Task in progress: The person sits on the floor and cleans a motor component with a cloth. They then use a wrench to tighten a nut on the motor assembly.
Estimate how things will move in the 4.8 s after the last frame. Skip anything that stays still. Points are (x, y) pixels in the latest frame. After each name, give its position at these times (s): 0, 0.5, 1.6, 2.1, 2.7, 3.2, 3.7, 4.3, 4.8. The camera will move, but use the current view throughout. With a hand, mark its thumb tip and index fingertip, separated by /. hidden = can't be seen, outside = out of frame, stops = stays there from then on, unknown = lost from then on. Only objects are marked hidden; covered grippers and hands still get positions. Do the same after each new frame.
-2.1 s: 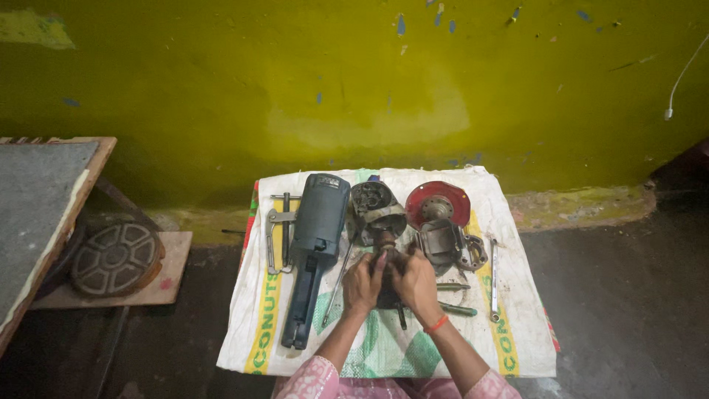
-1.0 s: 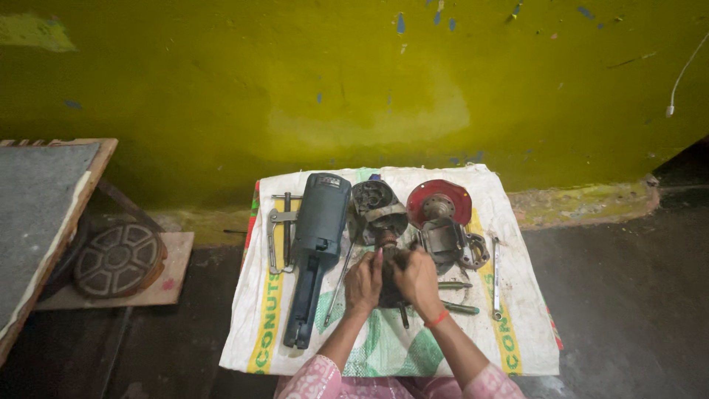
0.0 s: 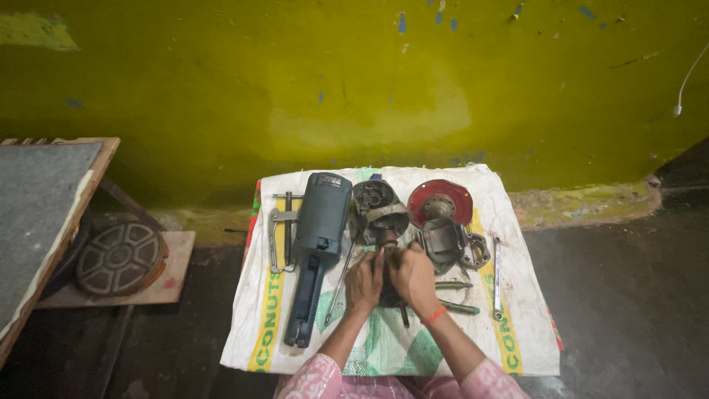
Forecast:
left hand: (381, 253)/(377, 254) (381, 253)/(379, 259) (380, 251)/(379, 258) (387, 249)/(390, 269) (379, 248)/(366, 259) (378, 253)/(376, 255) stops
right hand: (390, 258)/(393, 257) (391, 256)/(394, 257) (392, 252)/(398, 245) (404, 252)/(411, 254) (393, 255)/(398, 254) (388, 263)/(392, 256) (386, 261)/(394, 254) (386, 260)/(395, 252) (386, 257)/(388, 251)

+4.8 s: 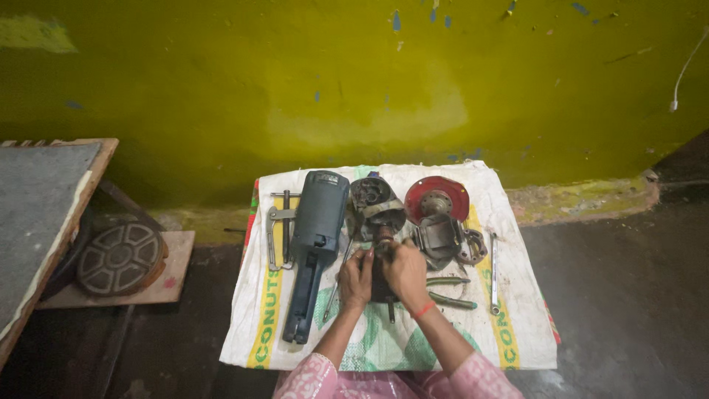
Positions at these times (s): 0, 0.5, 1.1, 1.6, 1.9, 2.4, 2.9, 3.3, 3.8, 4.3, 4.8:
left hand: (371, 250)/(371, 255) (370, 253)/(371, 256) (369, 251)/(372, 251) (367, 250)/(370, 254) (367, 250)/(367, 252) (366, 249)/(367, 250) (366, 249)/(368, 250) (366, 249)/(368, 254) (366, 249)/(369, 255) (380, 253)/(374, 254) (378, 254)/(376, 239)
right hand: (383, 254)/(385, 248) (385, 255)/(386, 250) (386, 251)/(387, 243) (382, 249)/(386, 243) (381, 257)/(386, 255) (385, 253)/(386, 246) (385, 249)/(387, 243) (382, 254)/(383, 250) (383, 255)/(381, 248) (387, 254)/(393, 249) (397, 272)/(393, 253)

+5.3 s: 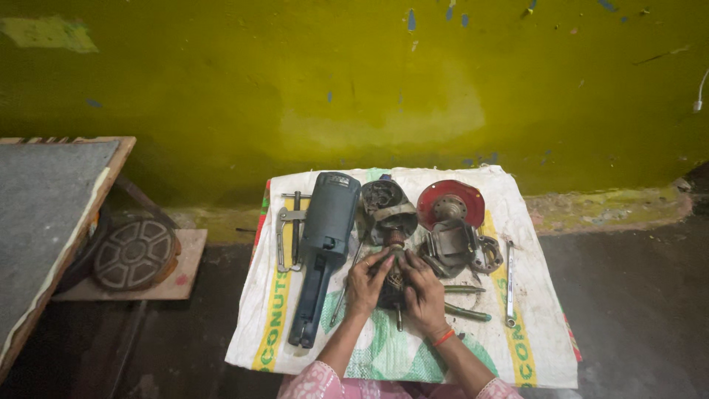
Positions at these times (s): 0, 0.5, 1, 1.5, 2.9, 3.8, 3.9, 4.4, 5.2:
left hand: (391, 260)/(387, 250) (393, 263)/(391, 249) (400, 274)/(394, 254) (414, 274)/(408, 263) (406, 270)/(398, 259) (407, 273)/(401, 259) (407, 273)/(399, 262) (407, 272)/(405, 253) (405, 273)/(399, 263)
right hand: (403, 285)/(401, 259) (400, 289)/(399, 263) (398, 288)/(402, 262) (414, 276)/(411, 265) stops

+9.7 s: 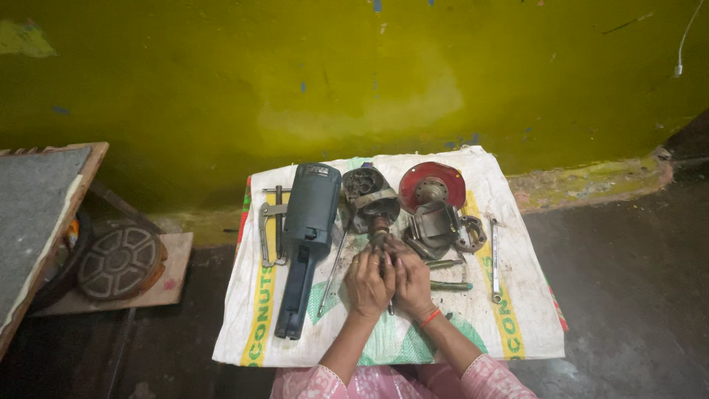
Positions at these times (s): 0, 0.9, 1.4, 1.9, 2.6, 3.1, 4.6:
right hand: (398, 259)/(391, 246) (396, 263)/(393, 251) (395, 265)/(392, 253) (397, 263)/(391, 253) (398, 257)/(402, 258) (398, 258)/(399, 255) (398, 260)/(387, 242)

